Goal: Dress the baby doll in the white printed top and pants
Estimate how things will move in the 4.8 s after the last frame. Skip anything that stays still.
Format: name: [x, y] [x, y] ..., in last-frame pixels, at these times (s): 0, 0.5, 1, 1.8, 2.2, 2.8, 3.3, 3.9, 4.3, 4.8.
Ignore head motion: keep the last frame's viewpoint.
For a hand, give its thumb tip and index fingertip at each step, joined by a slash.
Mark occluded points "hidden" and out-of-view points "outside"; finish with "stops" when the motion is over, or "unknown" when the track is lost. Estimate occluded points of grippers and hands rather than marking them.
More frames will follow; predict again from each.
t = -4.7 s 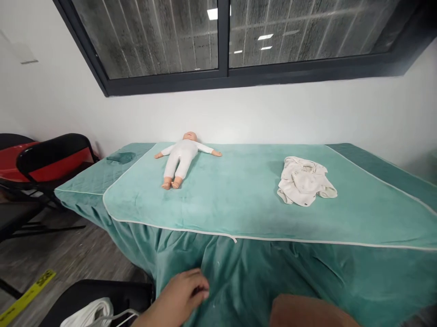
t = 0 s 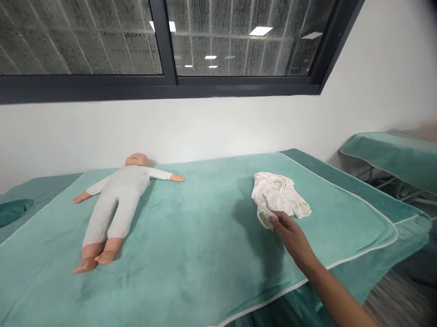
white printed baby top: [275, 200] [230, 219] [208, 243] [219, 257] [206, 298] [201, 315] [164, 323] [195, 262] [189, 239] [175, 274]
white printed baby pants: hidden [263, 186] [263, 186] [263, 194] [296, 210] [290, 210] stops
right hand: [271, 218]/[267, 219] [191, 252]/[191, 252] [242, 236]/[233, 223] [274, 190]/[276, 194] [304, 201]/[306, 200] [203, 257]/[197, 262] [184, 266]/[181, 260] [231, 213]/[224, 207] [264, 203]/[244, 189] [187, 248]/[174, 232]

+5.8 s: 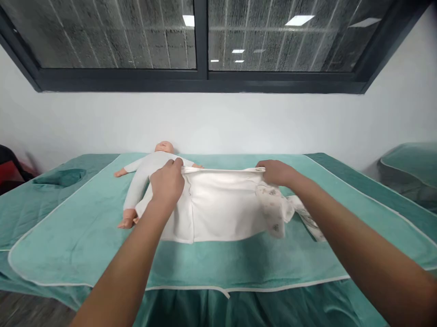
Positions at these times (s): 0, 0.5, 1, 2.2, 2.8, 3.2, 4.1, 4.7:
white printed baby top: [218, 204] [217, 207] [221, 197] [223, 195] [221, 189] stops
left hand: [172, 173]/[179, 165] [206, 198]/[206, 194] [212, 182]/[207, 176] [218, 185]/[211, 178] [236, 205]/[238, 197] [235, 202]/[238, 196] stops
right hand: [270, 178]/[259, 175] [225, 190]/[227, 184] [233, 181]/[235, 170] [265, 185]/[261, 182] unknown

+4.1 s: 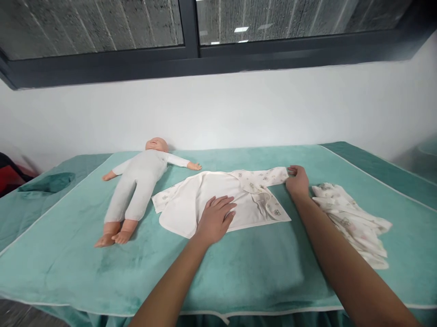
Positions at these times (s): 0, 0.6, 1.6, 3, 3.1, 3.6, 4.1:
left hand: [234, 213]/[238, 207] [233, 212]/[238, 207] [232, 212]/[238, 207] [233, 212]/[237, 201] [232, 212]/[237, 201] [243, 233]/[240, 221] [240, 232]/[238, 232]

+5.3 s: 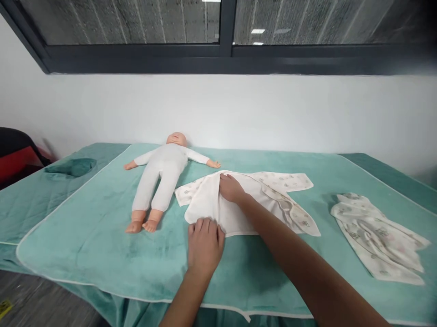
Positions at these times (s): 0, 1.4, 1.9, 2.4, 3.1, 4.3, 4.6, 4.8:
left hand: [218, 228]/[218, 233] [220, 227]/[219, 233] [220, 226]/[219, 232] [220, 226]/[219, 232] [220, 227]/[219, 233] [187, 224]/[192, 225] [135, 202]/[130, 192] unknown
right hand: [221, 187]/[215, 185] [275, 189]/[273, 191] [282, 178]/[282, 181] [288, 191]/[289, 190] [301, 197]/[299, 198] [254, 207]/[253, 194] [191, 189]/[196, 174] [158, 171]/[167, 159]

